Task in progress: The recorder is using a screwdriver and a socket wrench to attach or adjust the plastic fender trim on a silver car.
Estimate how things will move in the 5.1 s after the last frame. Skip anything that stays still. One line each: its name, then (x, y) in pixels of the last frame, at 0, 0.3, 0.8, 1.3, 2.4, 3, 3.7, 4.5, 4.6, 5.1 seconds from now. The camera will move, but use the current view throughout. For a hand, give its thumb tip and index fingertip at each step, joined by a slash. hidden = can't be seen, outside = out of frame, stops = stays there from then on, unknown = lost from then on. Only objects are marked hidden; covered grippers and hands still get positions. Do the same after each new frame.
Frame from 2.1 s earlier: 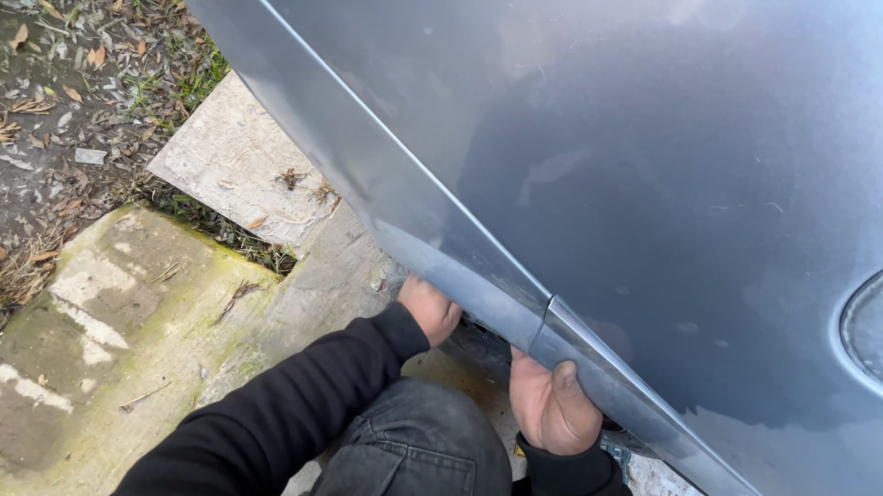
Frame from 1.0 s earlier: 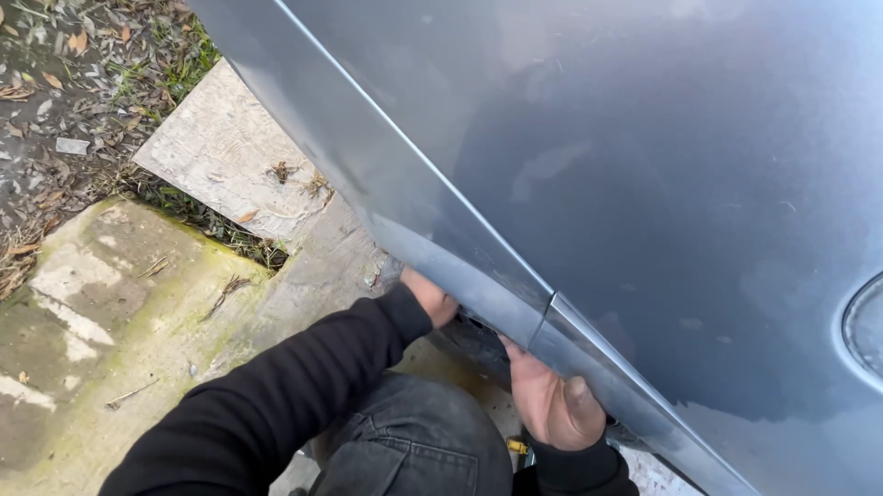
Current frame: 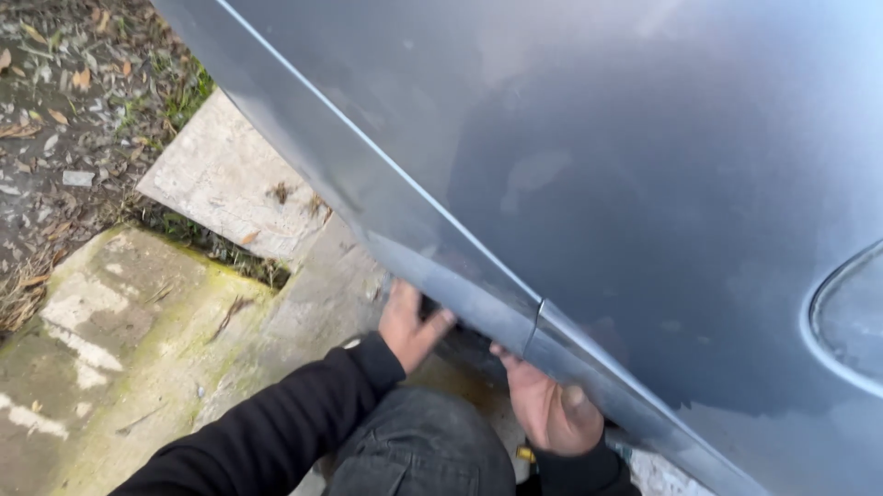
left hand: (451, 305)/(446, 273) (422, 301)/(429, 276) (430, 299)/(431, 291) (444, 293)/(443, 282) (445, 274)/(447, 267) (450, 266)/(455, 265) (461, 283)/(466, 274) stops
right hand: (577, 381)/(558, 322) (568, 378)/(546, 320) (563, 370)/(540, 314) (576, 367)/(564, 325) (574, 363)/(549, 304) (535, 364)/(542, 308) (564, 386)/(548, 315) (569, 382)/(558, 314) (569, 378)/(555, 314) (580, 381)/(559, 315)

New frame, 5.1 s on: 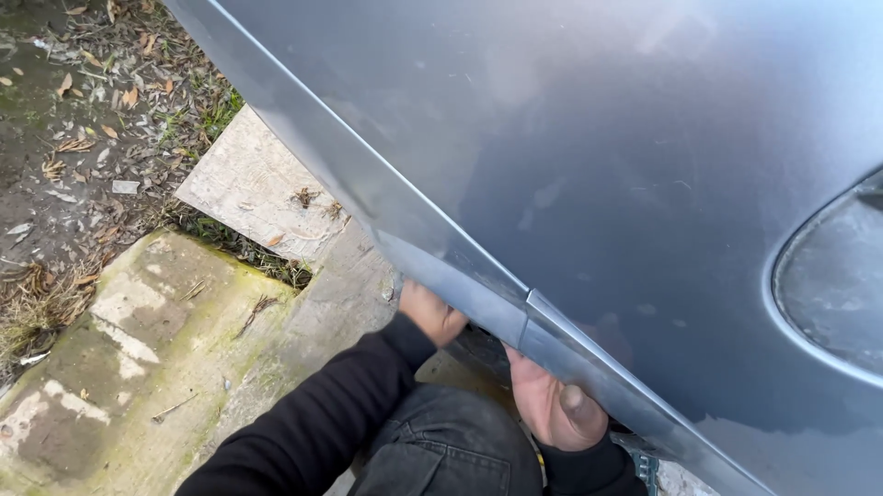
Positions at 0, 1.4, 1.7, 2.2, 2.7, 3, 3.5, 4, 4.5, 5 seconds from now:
small chrome socket wrench: hidden hidden hidden hidden hidden hidden hidden hidden (472, 326) (514, 337)
left hand: (472, 290)/(471, 282) (477, 289)/(477, 277) (470, 299)/(472, 289) (474, 290)/(476, 282) (474, 285)/(477, 270) (478, 291)/(479, 281) (477, 290)/(477, 279) (469, 293)/(471, 286) (470, 296)/(471, 284) (534, 388)/(495, 375)
right hand: (577, 387)/(557, 322) (562, 382)/(544, 312) (560, 385)/(547, 318) (567, 382)/(544, 317) (568, 386)/(547, 323) (567, 391)/(550, 320) (563, 390)/(544, 318) (531, 369)/(530, 316) (487, 333)/(485, 308) (518, 344)/(507, 331)

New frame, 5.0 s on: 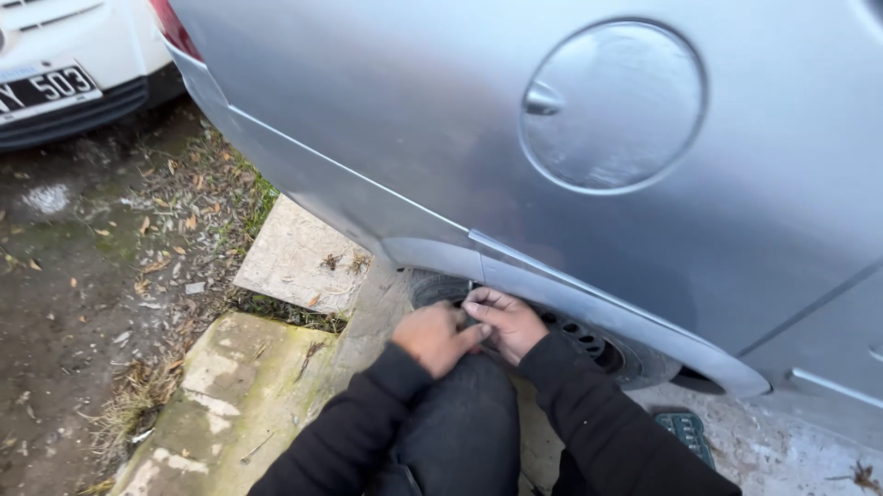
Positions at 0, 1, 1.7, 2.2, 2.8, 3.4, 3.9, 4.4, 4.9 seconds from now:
small chrome socket wrench: (469, 298) (575, 467) (599, 479) (574, 471) (586, 458) (583, 469) (588, 470) (594, 472) (596, 475)
left hand: (485, 325)/(460, 330) (461, 269)/(464, 270) (498, 328)/(447, 272) (538, 307)/(495, 240) (462, 282)/(466, 288) (476, 261)/(486, 269) (476, 274)/(471, 258) (481, 273)/(483, 263) (476, 274)/(482, 262)
right hand: (476, 305)/(468, 299) outside outside outside outside/(585, 493) outside outside/(588, 495) outside/(597, 485) outside/(602, 481)

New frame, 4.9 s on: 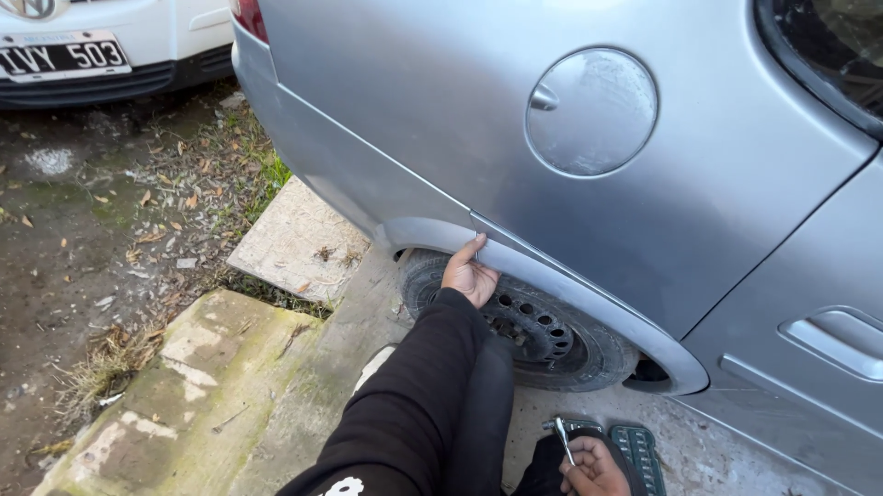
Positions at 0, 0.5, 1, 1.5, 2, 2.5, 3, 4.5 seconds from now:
small chrome socket wrench: (564, 440) (563, 441) (573, 439) (564, 433) (571, 435) (567, 420) (558, 416) hidden
left hand: (480, 236)/(484, 229) (480, 230)/(480, 223) (491, 240)/(488, 228) (491, 247)/(494, 247) (492, 245)/(488, 244) (485, 246)/(497, 260) (487, 239)/(483, 261) (214, 448)/(222, 437)
right hand: (566, 466)/(570, 445) (568, 468)/(569, 444) (575, 468)/(579, 447) (567, 459)/(570, 437) (574, 459)/(577, 437) (571, 442)/(572, 417) (563, 436)/(566, 413) (483, 375)/(471, 390)

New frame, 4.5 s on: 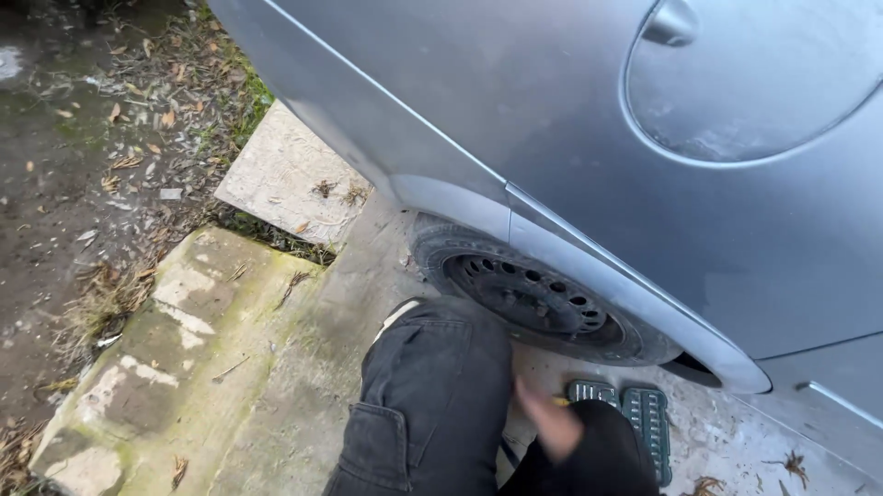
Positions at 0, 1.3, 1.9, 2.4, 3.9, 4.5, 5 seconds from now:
small chrome socket wrench: hidden (448, 267) (426, 242) hidden hidden hidden hidden
left hand: (221, 446)/(230, 429) (432, 272)/(449, 252) (438, 246)/(443, 243) (457, 251)/(446, 270) (459, 258)/(467, 264) (464, 255)/(464, 270) (463, 253)/(467, 257)
right hand: (521, 390)/(505, 399) (468, 281)/(463, 274) (476, 290)/(489, 235) (523, 291)/(515, 249) (523, 293)/(526, 257) (532, 295)/(531, 262) (540, 293)/(535, 257)

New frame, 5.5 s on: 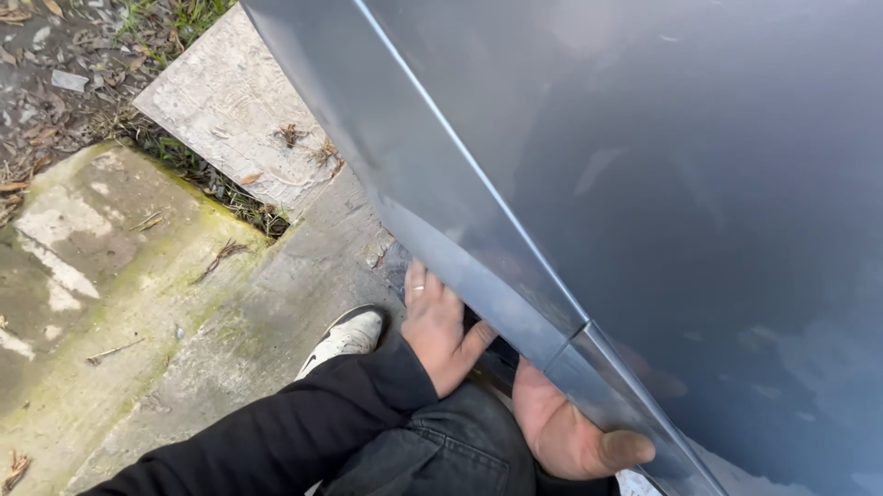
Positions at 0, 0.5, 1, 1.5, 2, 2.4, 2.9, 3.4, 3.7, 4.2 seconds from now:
left hand: (487, 315)/(475, 272) (492, 264)/(502, 253) (485, 272)/(492, 261) (493, 276)/(500, 262) (497, 267)/(504, 252) (506, 280)/(509, 270) (503, 264)/(512, 253) (503, 275)/(507, 267) (509, 277)/(513, 265) (514, 273)/(518, 258)
right hand: (654, 442)/(635, 346) (654, 444)/(624, 352) (643, 441)/(613, 321) (643, 443)/(610, 326) (631, 438)/(604, 328) (636, 438)/(604, 321) (623, 435)/(600, 321) (621, 441)/(596, 329) (624, 440)/(599, 320) (627, 432)/(602, 315)

